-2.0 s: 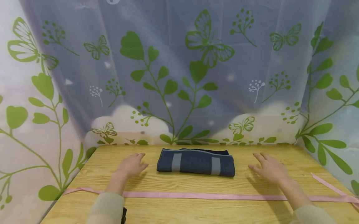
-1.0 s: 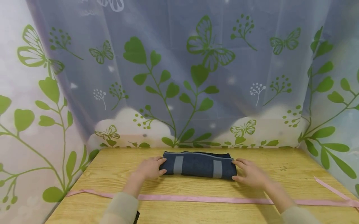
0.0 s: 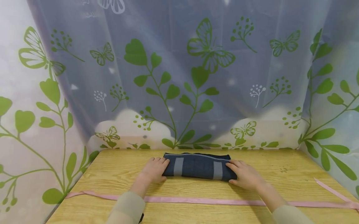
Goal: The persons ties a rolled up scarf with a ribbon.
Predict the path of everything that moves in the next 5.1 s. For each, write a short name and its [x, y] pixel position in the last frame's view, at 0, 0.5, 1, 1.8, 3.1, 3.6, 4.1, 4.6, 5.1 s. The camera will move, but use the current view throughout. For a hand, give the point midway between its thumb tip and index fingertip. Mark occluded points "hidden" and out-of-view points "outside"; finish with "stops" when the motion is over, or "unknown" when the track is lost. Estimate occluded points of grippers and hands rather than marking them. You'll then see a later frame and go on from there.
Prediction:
left hand: [169, 167] [170, 167] [171, 166] [172, 165] [170, 161] [169, 160] [168, 158] stops

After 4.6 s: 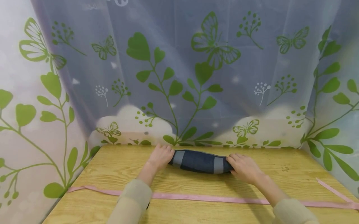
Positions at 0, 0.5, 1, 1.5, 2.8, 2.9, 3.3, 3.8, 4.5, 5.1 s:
rolled navy scarf with gray stripes: [199, 162] [200, 161] [201, 160] [202, 160] [205, 164] [205, 164] [205, 166] [203, 168] [202, 172] [201, 176]
right hand: [226, 163] [226, 163] [228, 163] [230, 164] [232, 170] [232, 171] [234, 173] [228, 178] [225, 183] [221, 188]

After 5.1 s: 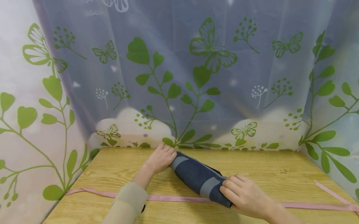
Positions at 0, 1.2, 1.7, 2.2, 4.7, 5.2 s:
rolled navy scarf with gray stripes: [199, 177] [197, 184] [195, 186] [195, 187] [194, 194] [193, 193]
left hand: [172, 157] [177, 155] [178, 156] [181, 156] [186, 164] [185, 167]
right hand: [219, 189] [213, 211] [206, 214] [199, 221] unknown

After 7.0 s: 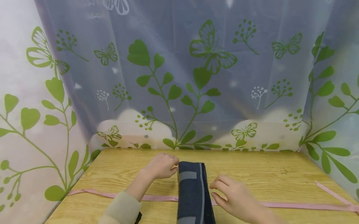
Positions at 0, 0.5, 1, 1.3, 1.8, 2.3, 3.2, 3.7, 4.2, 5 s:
left hand: [177, 165] [172, 170] [170, 174] [169, 177] [167, 182] [167, 186] [163, 194] stops
right hand: [208, 187] [218, 182] [221, 181] [226, 182] [230, 184] [232, 188] [239, 198] [241, 199] [241, 200] [244, 198]

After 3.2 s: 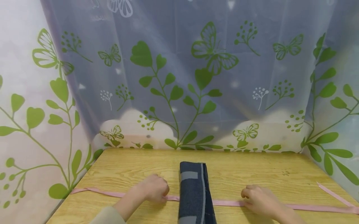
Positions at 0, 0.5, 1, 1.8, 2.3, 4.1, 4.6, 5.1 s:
left hand: [164, 193] [163, 194] [165, 193] [165, 192] [163, 190] [141, 185] [138, 183] [139, 181]
right hand: [240, 198] [242, 199] [242, 200] [245, 198] [251, 199] [274, 192] [276, 191] [277, 189]

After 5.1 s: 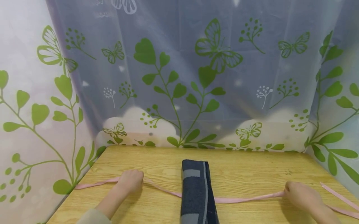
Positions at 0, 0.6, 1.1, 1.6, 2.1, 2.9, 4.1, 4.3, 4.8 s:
left hand: [142, 178] [147, 173] [151, 162] [154, 157] [155, 156] [151, 156] [145, 154] [145, 153] [143, 150]
right hand: [280, 188] [279, 182] [275, 175] [268, 167] [265, 166] [262, 168] [256, 168] [254, 168] [246, 165]

